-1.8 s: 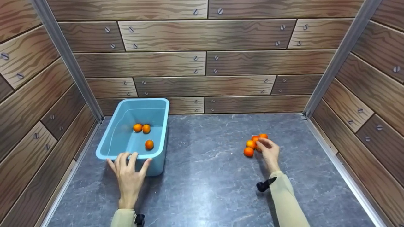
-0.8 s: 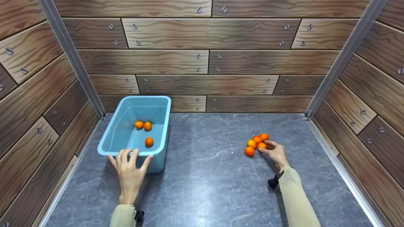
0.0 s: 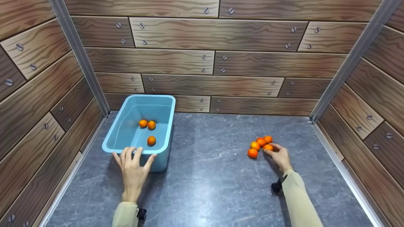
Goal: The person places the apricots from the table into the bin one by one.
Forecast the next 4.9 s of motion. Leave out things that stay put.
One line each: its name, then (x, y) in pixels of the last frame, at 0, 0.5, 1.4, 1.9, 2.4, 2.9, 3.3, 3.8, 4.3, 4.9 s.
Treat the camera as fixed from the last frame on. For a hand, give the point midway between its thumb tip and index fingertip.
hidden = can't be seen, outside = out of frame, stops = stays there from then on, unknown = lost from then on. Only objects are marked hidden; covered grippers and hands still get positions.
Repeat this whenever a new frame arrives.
orange apricot: (268, 148) (268, 144) (253, 136) (236, 133) (225, 130) (211, 129) (202, 125) (187, 121) (167, 117) (156, 121)
right hand: (268, 149) (272, 144) (256, 138) (240, 135) (229, 131) (216, 131) (207, 127) (193, 124) (174, 119) (162, 124)

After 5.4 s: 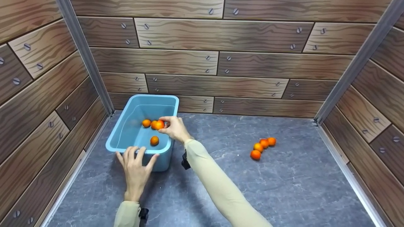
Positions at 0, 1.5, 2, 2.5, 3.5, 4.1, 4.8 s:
orange apricot: (159, 125) (149, 144) stops
right hand: (166, 127) (187, 128) (209, 137) (241, 137) (273, 146) (277, 147) (275, 141)

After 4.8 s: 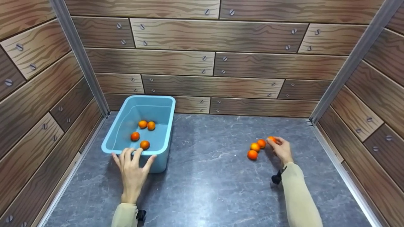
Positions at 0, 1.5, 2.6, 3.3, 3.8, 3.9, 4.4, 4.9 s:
red-orange apricot: (272, 140) (232, 127) (195, 125) (172, 121) (158, 122) (157, 123) (157, 124) (154, 149)
right hand: (271, 141) (235, 131) (200, 129) (179, 125) (165, 126) stops

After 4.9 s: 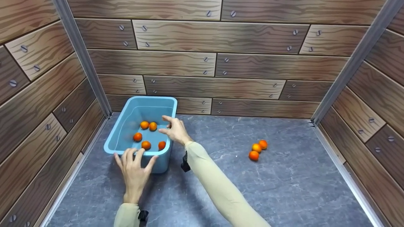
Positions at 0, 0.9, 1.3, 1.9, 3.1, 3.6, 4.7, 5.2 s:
orange apricot: (263, 144) (263, 144) (263, 144) (263, 144) (263, 144) (264, 144) (271, 144) (269, 138)
right hand: (168, 126) (187, 132) (205, 140) (232, 141) (267, 148) (267, 148) (272, 143) (269, 138)

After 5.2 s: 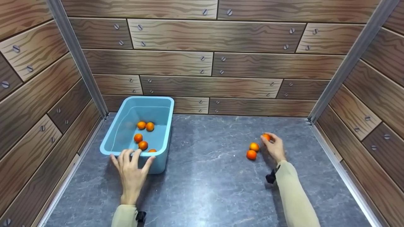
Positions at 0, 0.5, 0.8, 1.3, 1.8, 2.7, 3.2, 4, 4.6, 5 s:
orange apricot: (266, 137) (256, 134) (249, 132) (237, 131) (226, 128) (200, 127) (176, 127) (154, 121) (155, 124) (162, 141)
right hand: (266, 137) (257, 134) (251, 133) (239, 132) (229, 129) (205, 129) (182, 129) (161, 125) (160, 126) (163, 124)

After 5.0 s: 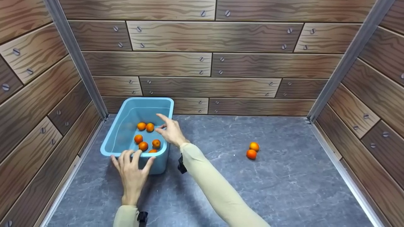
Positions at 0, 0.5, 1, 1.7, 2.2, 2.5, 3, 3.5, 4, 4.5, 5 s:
red-orange apricot: (251, 154) (251, 154) (251, 154) (251, 154) (251, 154) (251, 154) (251, 154) (251, 154) (250, 155) (249, 152) (239, 147)
right hand: (163, 125) (164, 128) (178, 132) (211, 141) (233, 140) (245, 138) (253, 149) (255, 155) (254, 157) (252, 153) (242, 148)

